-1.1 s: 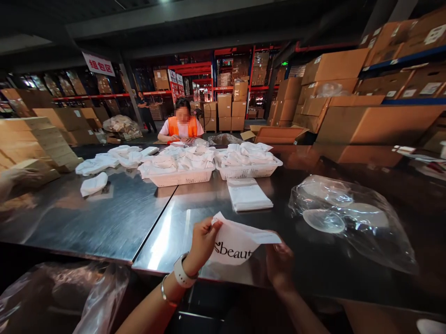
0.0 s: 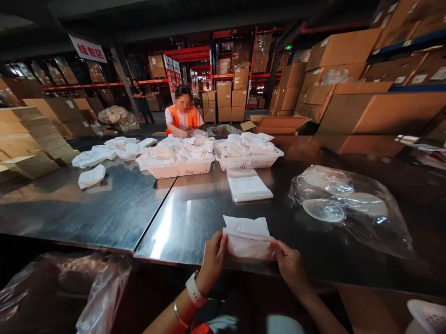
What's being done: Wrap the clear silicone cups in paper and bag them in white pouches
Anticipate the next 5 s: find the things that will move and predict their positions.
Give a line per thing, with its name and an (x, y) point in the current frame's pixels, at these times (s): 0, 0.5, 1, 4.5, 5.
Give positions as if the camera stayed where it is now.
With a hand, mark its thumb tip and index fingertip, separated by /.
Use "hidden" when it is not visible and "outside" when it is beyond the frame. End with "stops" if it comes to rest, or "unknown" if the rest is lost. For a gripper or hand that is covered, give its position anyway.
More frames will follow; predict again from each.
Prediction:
white printed pouch: (247, 238) (248, 239) (249, 235) (234, 209) (234, 208)
left hand: (226, 233)/(226, 247) (227, 232)/(228, 242) (262, 262)/(262, 238) (224, 220)/(227, 225) (226, 220)/(227, 225)
right hand: (273, 241)/(272, 256) (267, 231)/(268, 247) (265, 232)/(271, 241) unknown

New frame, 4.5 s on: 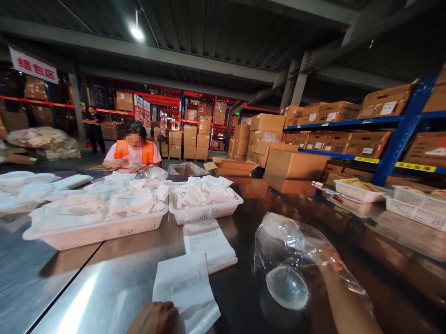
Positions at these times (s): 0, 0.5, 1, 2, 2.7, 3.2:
white printed pouch: (185, 289) (184, 292) (189, 291) (187, 282) (178, 279) (180, 277)
clear silicone cup: hidden (311, 257) (288, 279) outside outside outside
left hand: (166, 320)/(170, 329) (169, 324)/(170, 333) (179, 324)/(176, 326) (172, 319)/(194, 297) (160, 325)/(189, 294) (157, 308)/(182, 288)

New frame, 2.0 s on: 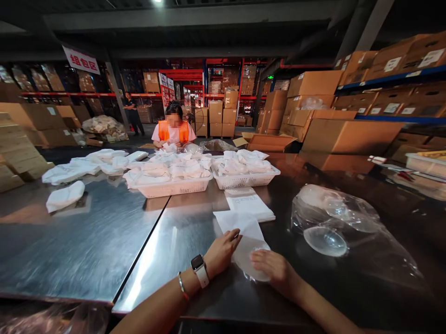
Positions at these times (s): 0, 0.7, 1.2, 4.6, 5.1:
clear silicone cup: (252, 259) (246, 248) (255, 274) hidden hidden
left hand: (230, 246)/(244, 237) (222, 248)/(239, 235) (219, 239)/(233, 231) unknown
right hand: (260, 265)/(251, 269) (246, 247)/(244, 255) (265, 300)/(253, 292) unknown

